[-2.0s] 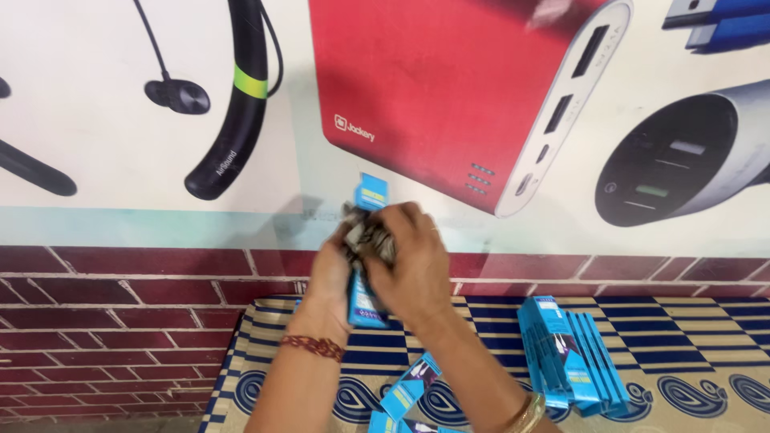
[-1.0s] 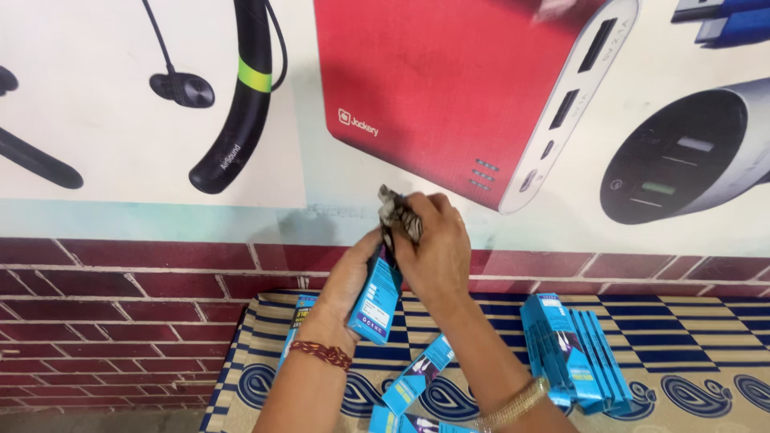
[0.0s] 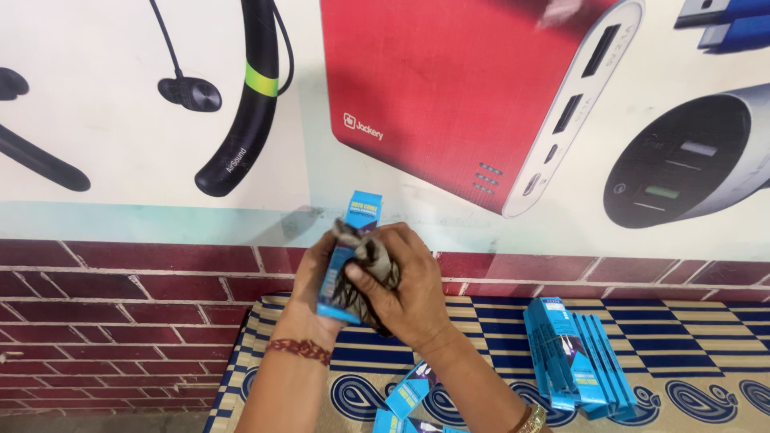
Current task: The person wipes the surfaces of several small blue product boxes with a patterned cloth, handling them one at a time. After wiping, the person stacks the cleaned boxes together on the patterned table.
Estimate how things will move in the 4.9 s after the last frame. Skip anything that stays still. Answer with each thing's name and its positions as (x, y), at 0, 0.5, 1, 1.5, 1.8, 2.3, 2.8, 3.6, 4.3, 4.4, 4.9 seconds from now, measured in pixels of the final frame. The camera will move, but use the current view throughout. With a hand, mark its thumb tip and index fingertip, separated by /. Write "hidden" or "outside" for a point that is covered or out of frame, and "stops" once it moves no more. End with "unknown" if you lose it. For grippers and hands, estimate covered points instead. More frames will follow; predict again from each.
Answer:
patterned cloth: (371, 267) (353, 275) (359, 256) (379, 247) (379, 269) (371, 238) (373, 268) (359, 278) (376, 229) (360, 256) (389, 253)
small blue cable box: (350, 257) (363, 263) (364, 259) (374, 276) (357, 271) (367, 289) (372, 276) (347, 252) (384, 283) (369, 252) (371, 274)
left hand: (334, 228)/(355, 233) (350, 229)/(376, 241) (346, 237)/(374, 242) (365, 242)/(392, 248) (345, 241)/(364, 247) (359, 253)/(373, 242) (365, 251)/(379, 238) (343, 233)/(350, 226) (363, 246)/(382, 230) (349, 231)/(374, 226) (360, 238)/(378, 222)
right hand: (345, 268)/(366, 241) (353, 284)/(360, 258) (364, 276)/(369, 240) (382, 263)/(386, 232) (383, 277)/(387, 247) (374, 245)/(379, 216) (374, 254)/(382, 226) (360, 266)/(367, 235) (378, 226)/(382, 190) (367, 259)/(366, 225) (383, 217)/(397, 205)

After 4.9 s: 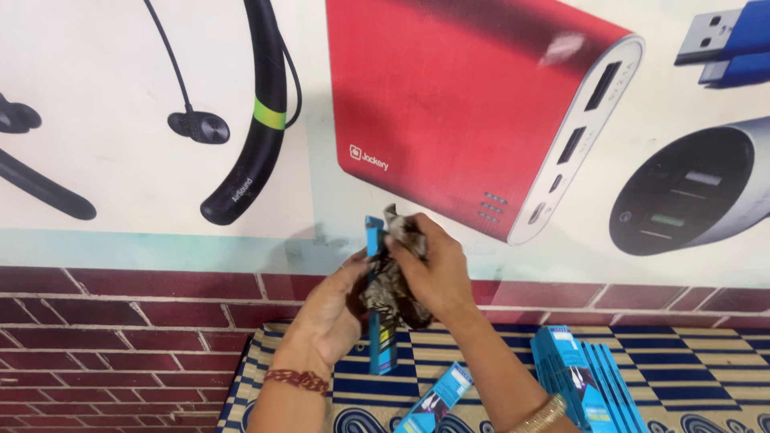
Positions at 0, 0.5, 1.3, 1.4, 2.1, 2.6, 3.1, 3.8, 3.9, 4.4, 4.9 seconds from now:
patterned cloth: (397, 277) (395, 290) (403, 301) (402, 303) (394, 317) (397, 322) (400, 321) (400, 324) (406, 323) (440, 340) (475, 320)
small blue cable box: (379, 298) (355, 324) (302, 318) (295, 332) (295, 363) (282, 359) (288, 352) (297, 357) (302, 358) (325, 371) (325, 371)
small blue cable box: (436, 403) (436, 403) (436, 403) (436, 403) (436, 403) (436, 403) (436, 403) (436, 403) (436, 403) (423, 405) (437, 344)
left hand: (369, 262)/(386, 246) (363, 283)/(366, 256) (299, 311)/(284, 312) (296, 324)/(286, 325) (286, 370)/(281, 360) (311, 368)/(280, 352) (294, 373)/(276, 350) (328, 369)/(294, 337) (331, 369)/(299, 337) (425, 373)/(422, 354) (428, 343)/(428, 349)
right hand: (391, 241)/(405, 230) (389, 274)/(381, 249) (390, 283)/(393, 262) (388, 284)/(391, 265) (378, 301)/(380, 282) (382, 305)/(387, 283) (389, 304)/(392, 284) (389, 307)/(392, 283) (396, 306)/(398, 283) (435, 321)/(436, 300) (476, 306)/(481, 290)

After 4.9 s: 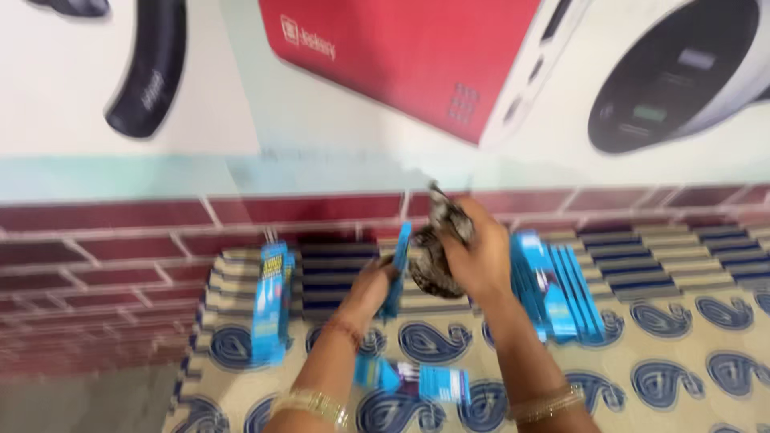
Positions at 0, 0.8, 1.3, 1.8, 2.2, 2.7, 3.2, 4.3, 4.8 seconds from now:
patterned cloth: (440, 244) (409, 178) (403, 171) (388, 175) (367, 191) (325, 227) (373, 195) (372, 175) (305, 233)
small blue cable box: (397, 271) (377, 245) (370, 245) (351, 244) (351, 253) (359, 254) (366, 254) (347, 250) (370, 202)
left hand: (395, 271)/(396, 277) (379, 204)/(397, 217) (379, 199)/(394, 216) (361, 197)/(377, 204) (362, 204)/(382, 213) (330, 205)/(367, 199) (355, 214)/(377, 229) (342, 208)/(370, 217) (329, 202)/(358, 196)
right hand: (442, 230)/(447, 213) (403, 175)/(416, 152) (390, 168)/(407, 146) (377, 166)/(391, 147) (357, 183)/(366, 155) (322, 225)/(331, 195) (358, 178)/(379, 174) (349, 140)/(363, 153) (309, 242)/(320, 205)

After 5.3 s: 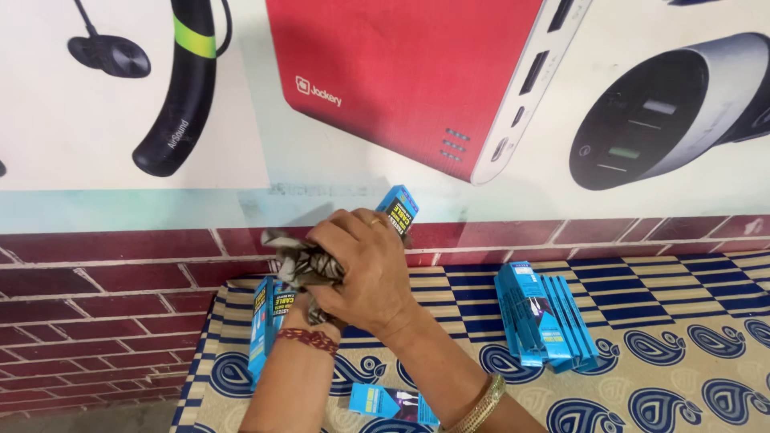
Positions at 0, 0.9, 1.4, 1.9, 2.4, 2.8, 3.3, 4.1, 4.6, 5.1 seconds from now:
patterned cloth: (306, 267) (372, 219) (367, 216) (383, 216) (395, 198) (369, 203) (346, 206) (350, 223) (341, 224) (330, 218)
small blue cable box: (375, 238) (359, 276) (350, 273) (353, 276) (359, 285) (353, 283) (344, 278) (343, 258) (343, 270) (339, 256)
left hand: (344, 234)/(366, 232) (351, 238)/(372, 242) (349, 229)/(365, 231) (351, 242)/(371, 242) (356, 239)/(373, 237) (360, 235)/(372, 246) (332, 208)/(360, 212) (329, 213)/(352, 212) (331, 225)/(351, 219) (319, 214)/(343, 207)
right hand: (315, 280)/(321, 243) (360, 214)/(377, 199) (356, 211)/(373, 191) (376, 205)/(392, 188) (387, 188)/(402, 171) (358, 207)/(370, 175) (346, 218)/(347, 177) (354, 231)/(350, 194) (345, 234)/(344, 194) (332, 226)/(340, 191)

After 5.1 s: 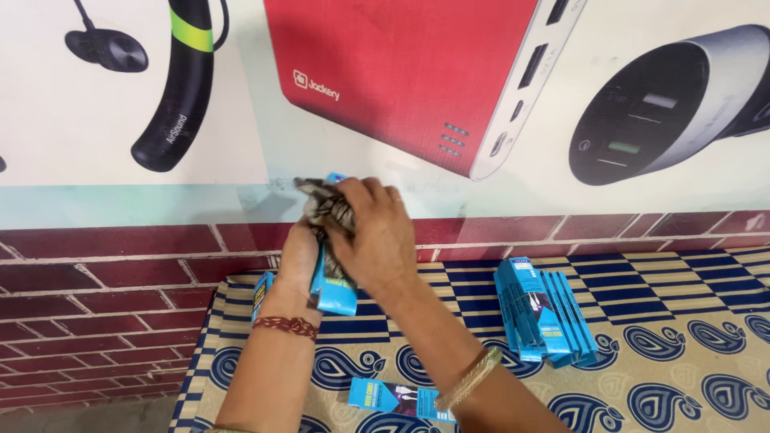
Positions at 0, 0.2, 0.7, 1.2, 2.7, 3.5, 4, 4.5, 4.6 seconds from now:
patterned cloth: (326, 213) (318, 240) (318, 251) (316, 250) (331, 275) (348, 289) (381, 291) (414, 335) (415, 337)
small blue cable box: (336, 253) (339, 246) (329, 244) (328, 238) (274, 308) (297, 333) (308, 352) stops
small blue cable box: (405, 401) (405, 401) (405, 401) (405, 401) (405, 401) (405, 401) (405, 401) (420, 398) (421, 400)
left hand: (316, 210)/(340, 203) (310, 212)/(338, 206) (314, 220)/(337, 218) (308, 215)/(333, 213) (280, 294)/(266, 271) (292, 312)/(288, 303) (346, 334)/(349, 318) (378, 407)/(383, 369) (379, 413)/(385, 373)
right hand: (328, 221)/(336, 186) (322, 244)/(328, 212) (322, 255)/(328, 223) (325, 256)/(329, 221) (321, 270)/(327, 251) (336, 283)/(346, 266) (369, 286)/(375, 270) (400, 329)/(405, 311) (403, 332)/(409, 313)

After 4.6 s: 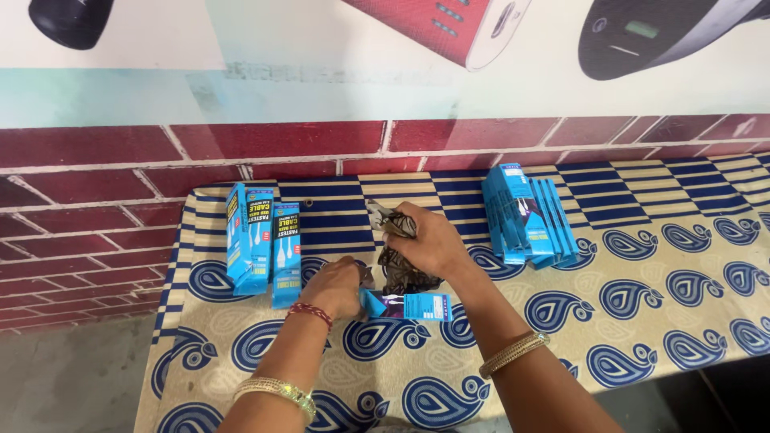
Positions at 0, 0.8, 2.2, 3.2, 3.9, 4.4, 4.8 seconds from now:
patterned cloth: (401, 247) (380, 134) (382, 17) (328, 109) (315, 74) (329, 60) (294, 100)
small blue cable box: (405, 306) (373, 154) (368, 107) (298, 81) (320, 86) (320, 117) (314, 129)
left hand: (363, 320)/(369, 285) (364, 175)/(382, 176) (354, 102)/(378, 96) (290, 78)/(309, 75) (302, 76)/(327, 74) (310, 95)/(338, 103) (287, 94)/(313, 89)
right hand: (388, 241)/(395, 223) (378, 151)/(391, 112) (372, 33)/outside (344, 130)/(332, 65) (327, 95)/(321, 28) (332, 86)/(336, 20) (314, 131)/(306, 69)

